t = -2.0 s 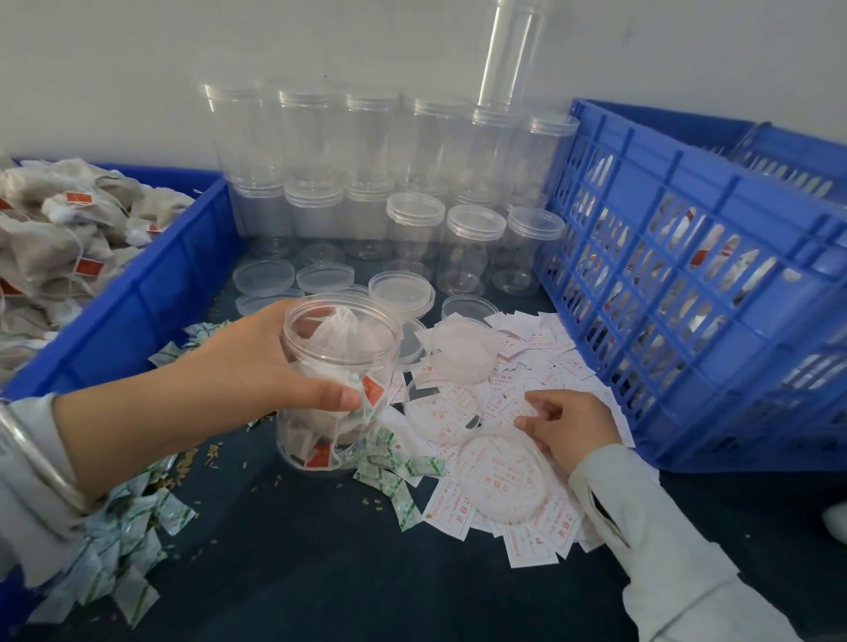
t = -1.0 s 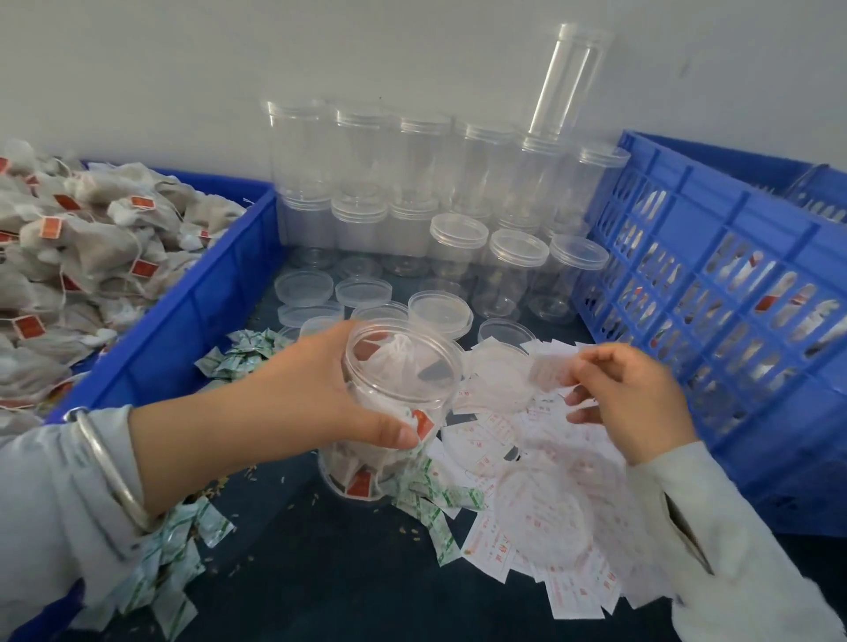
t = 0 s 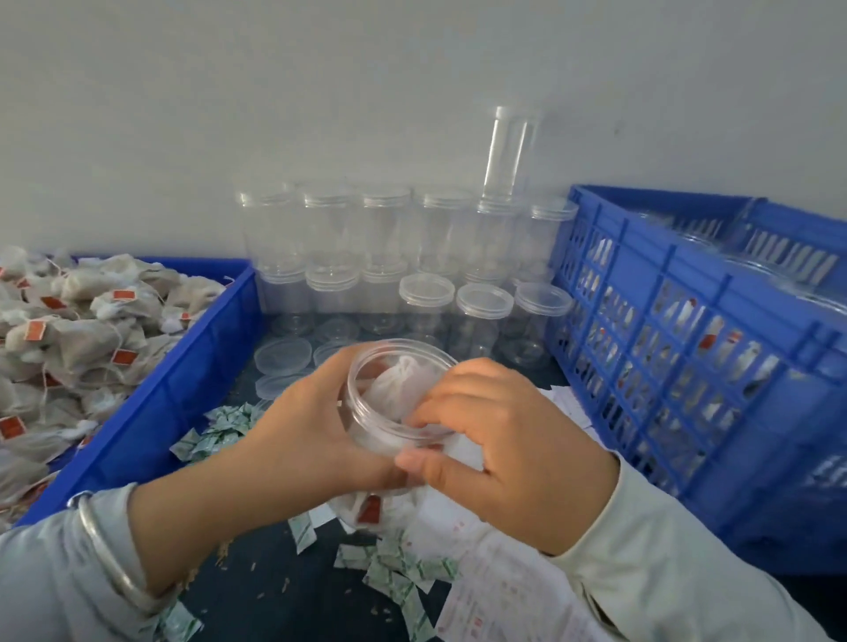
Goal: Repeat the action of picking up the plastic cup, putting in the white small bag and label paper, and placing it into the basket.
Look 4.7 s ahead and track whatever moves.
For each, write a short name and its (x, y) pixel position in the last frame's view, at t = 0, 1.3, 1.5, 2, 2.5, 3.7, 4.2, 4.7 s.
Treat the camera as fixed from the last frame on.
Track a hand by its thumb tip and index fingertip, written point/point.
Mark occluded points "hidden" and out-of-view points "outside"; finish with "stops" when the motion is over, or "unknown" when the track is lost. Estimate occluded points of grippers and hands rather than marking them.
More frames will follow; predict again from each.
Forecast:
clear plastic jar filled with tea bags: (393, 430) outside outside outside hidden hidden hidden hidden
clear plastic jar: (426, 318) hidden hidden hidden hidden (432, 318) (344, 304) (315, 372)
translucent round lid: (426, 289) hidden hidden hidden hidden (434, 290) (360, 264) (320, 333)
left hand: (433, 490)/(420, 351) outside outside (838, 299)/outside (646, 239)/(653, 239) (300, 383)/(303, 388) (329, 391)/(289, 322) (338, 433)/(326, 347)
right hand: (390, 449)/(403, 429) outside outside outside (817, 83)/(806, 117) (418, 315)/(450, 287) (333, 307)/(386, 217) (260, 378)/(309, 297)

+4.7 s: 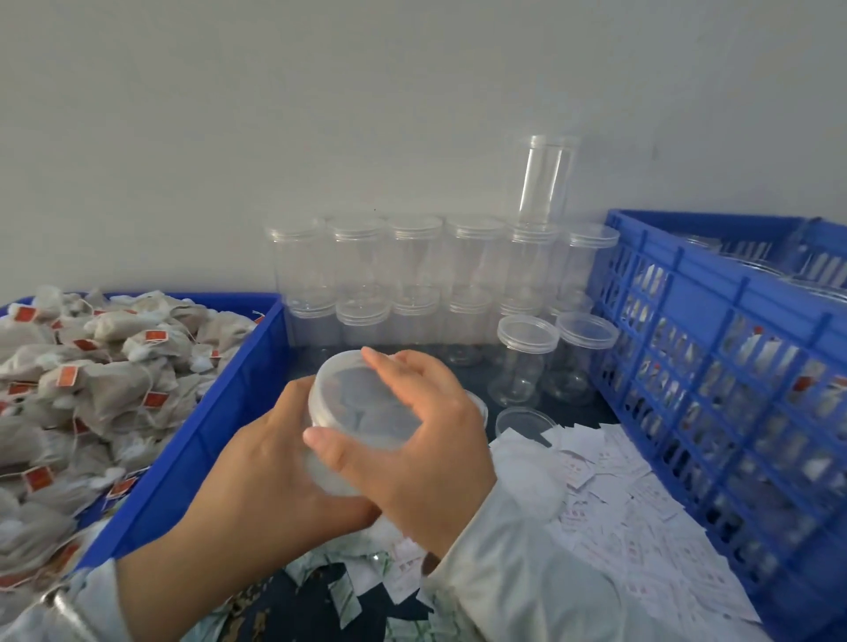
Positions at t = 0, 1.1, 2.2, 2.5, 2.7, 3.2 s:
clear plastic jar: (355, 434) (363, 528) (328, 389) (355, 401) (288, 506) (243, 592)
translucent round lid: (367, 397) (414, 383) hidden hidden hidden hidden
left hand: (377, 500)/(360, 395) (391, 515)/(391, 479) (285, 342)/(324, 343) (144, 360)/(143, 329) (127, 415)/(124, 349) (165, 422)/(147, 398)
right hand: (294, 446)/(344, 343) (423, 452)/(382, 337) (305, 480)/(357, 362) (342, 491)/(381, 373) outside/(319, 470) outside/(274, 534)

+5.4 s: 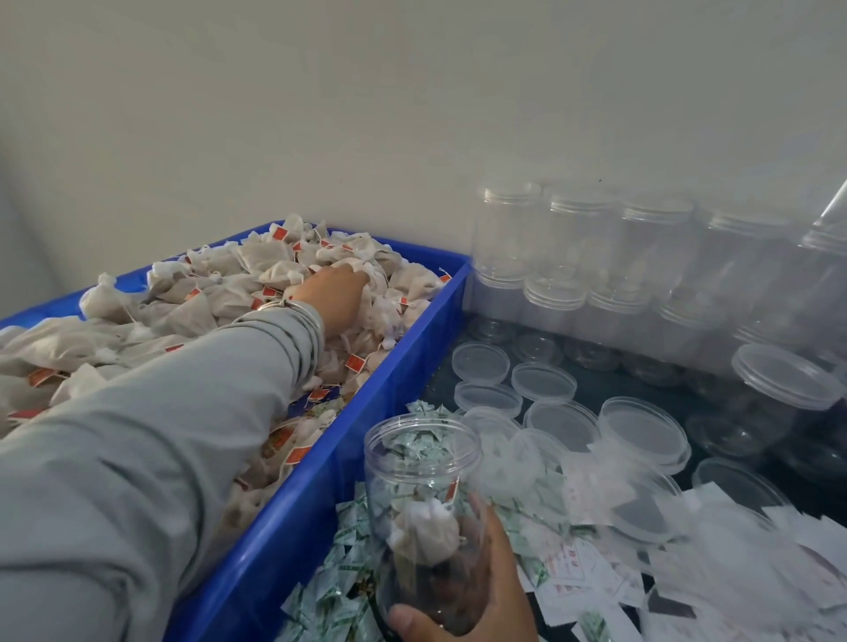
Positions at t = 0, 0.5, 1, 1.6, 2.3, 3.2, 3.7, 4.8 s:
white tea bag with red tag: hidden (428, 536) (432, 539) (432, 545) (416, 564) (415, 563) (424, 567) hidden
white tea bag with red tag: (360, 281) (326, 285) (410, 464) (469, 539) (457, 579) (455, 577) (461, 575) hidden
white tea bag with red tag: hidden hidden hidden hidden (309, 296) (310, 273) (433, 438) hidden
left hand: (343, 294)/(363, 276) (359, 249)/(353, 250) (405, 440)/(446, 435) (334, 353)/(368, 348) (299, 307)/(312, 272) (314, 239)/(322, 224) (423, 417)/(447, 392) (390, 327)/(404, 315)

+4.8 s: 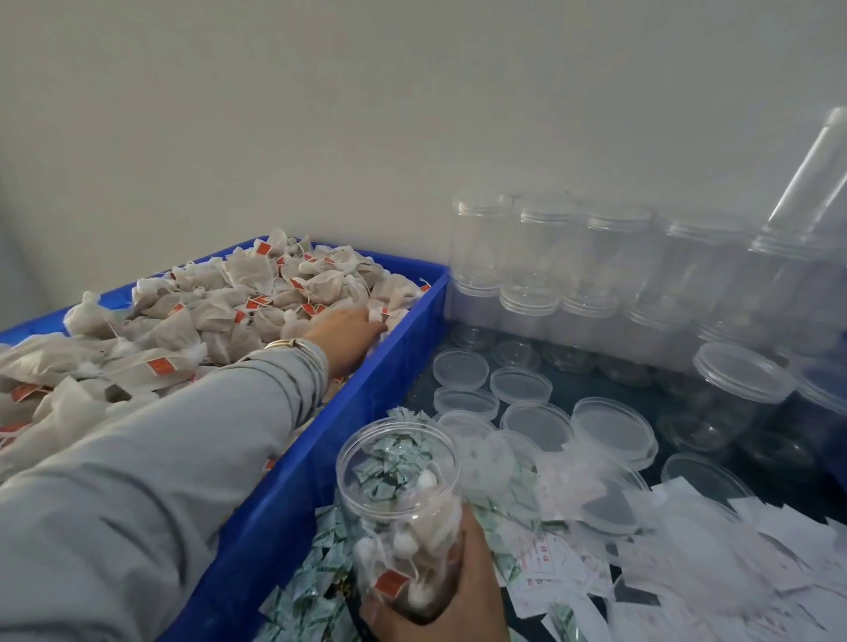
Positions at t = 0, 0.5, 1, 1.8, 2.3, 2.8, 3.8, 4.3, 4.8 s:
clear plastic jar: hidden (415, 509) (448, 504) (446, 506) (445, 508) (486, 493) (474, 474) (474, 480) (493, 501)
white tea bag with red tag: hidden (434, 511) (456, 523) (455, 526) (455, 528) hidden hidden hidden hidden
white tea bag with red tag: (377, 318) (373, 317) (436, 484) (434, 487) (433, 489) (482, 476) (475, 459) (475, 465) (492, 489)
small green and white sachet: hidden hidden hidden hidden (381, 362) (455, 425) (453, 437) (453, 446) hidden
white paper label: hidden hidden hidden hidden hidden hidden (523, 586) (524, 585) (646, 438)
left hand: (371, 336)/(385, 324) (385, 310)/(384, 309) (402, 395)/(417, 404) (424, 394)/(418, 410) (398, 348)/(411, 344) (498, 565)/(514, 417) (511, 515)/(479, 399) (512, 523)/(479, 413) (525, 567)/(508, 434)

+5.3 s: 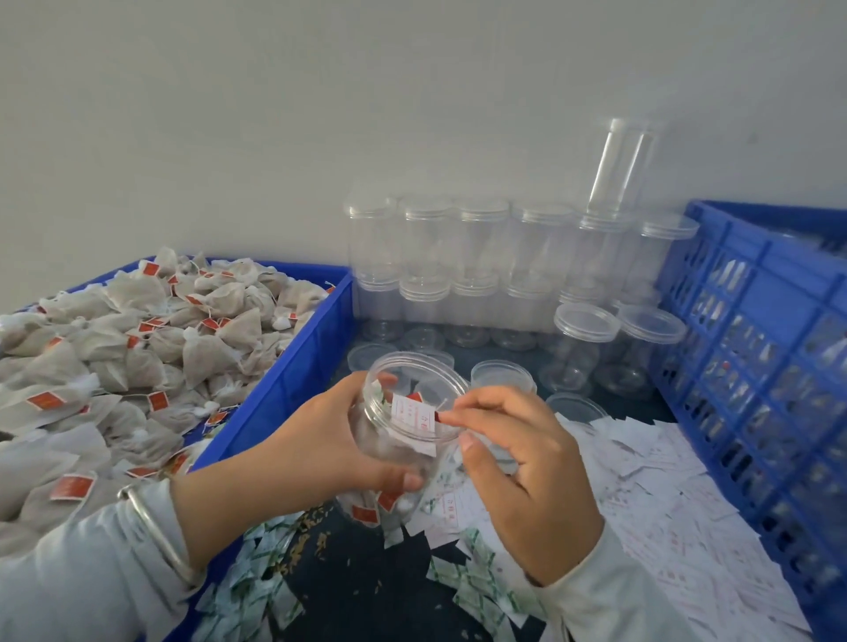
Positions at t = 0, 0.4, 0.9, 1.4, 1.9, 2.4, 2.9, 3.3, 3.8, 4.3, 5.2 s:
clear plastic jar: (401, 437) (516, 406) outside outside outside outside hidden hidden hidden hidden hidden
clear plastic jar: (577, 351) (577, 351) (577, 351) (577, 351) (577, 351) (577, 351) (577, 351) (575, 348) (570, 351) (458, 352) (451, 389)
translucent round lid: (586, 322) (586, 322) (586, 322) (586, 322) (586, 322) (586, 322) (586, 322) (581, 318) (575, 318) (445, 324) (384, 387)
small green and white sachet: hidden hidden (846, 224) outside hidden hidden hidden hidden hidden hidden hidden
white paper label: (414, 422) (530, 385) outside outside outside outside hidden hidden hidden hidden hidden
left hand: (430, 497)/(412, 385) (554, 466)/(514, 333) outside/(782, 254) (831, 287)/outside (722, 373)/(719, 339) (634, 355)/(666, 343) (523, 346)/(543, 346) (385, 389)/(396, 398) (395, 403)/(400, 408) (416, 392)/(386, 308) (413, 370)/(389, 352)
right hand: (467, 424)/(437, 409) (551, 412)/(555, 390) outside outside outside outside (666, 247)/(701, 274) (560, 346)/(579, 325) (554, 331)/(575, 307) (439, 372)/(453, 258) (423, 428)/(425, 340)

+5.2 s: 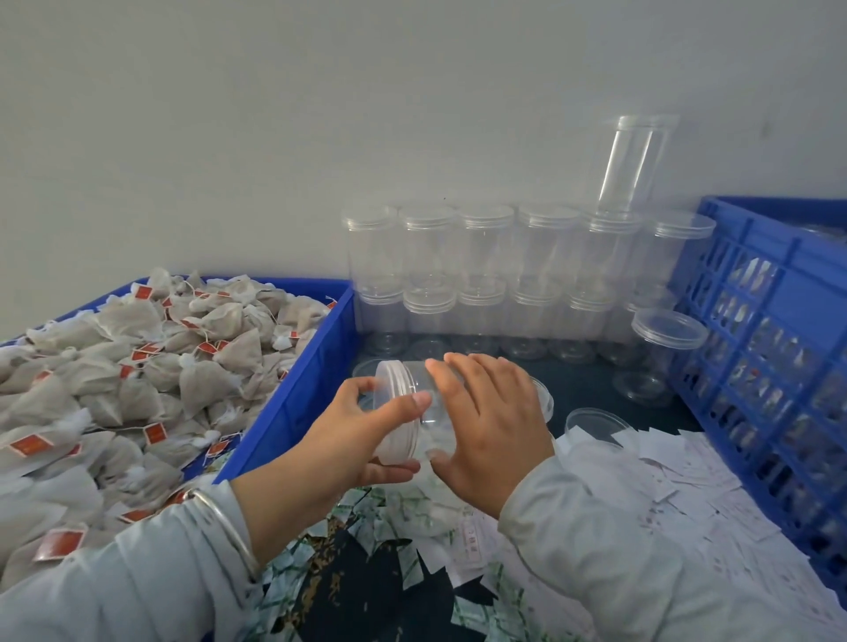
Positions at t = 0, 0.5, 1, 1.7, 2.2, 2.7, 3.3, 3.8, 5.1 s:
clear plastic jar: (466, 410) (475, 390) (516, 392) (346, 547) (334, 552) (340, 546) (358, 528) stops
translucent round lid: (394, 413) (364, 402) (395, 450) hidden hidden hidden hidden hidden hidden
white tea bag with red tag: hidden hidden hidden hidden (211, 410) (240, 373) (322, 459) (354, 555) (360, 560)
left hand: (427, 399)/(397, 374) (348, 349)/(384, 417) (338, 419)/(347, 395) (171, 379)/(190, 350) (200, 417)/(187, 406) (231, 369)/(232, 372) (335, 445)/(337, 436) (260, 356)/(265, 372) (174, 400)/(146, 412)
right hand: (437, 454)/(437, 361) (472, 417)/(489, 340) (471, 432)/(551, 355) outside/(355, 497) outside/(367, 488) outside/(352, 516) (312, 634)/(383, 473) (308, 634)/(383, 482) outside/(375, 487)

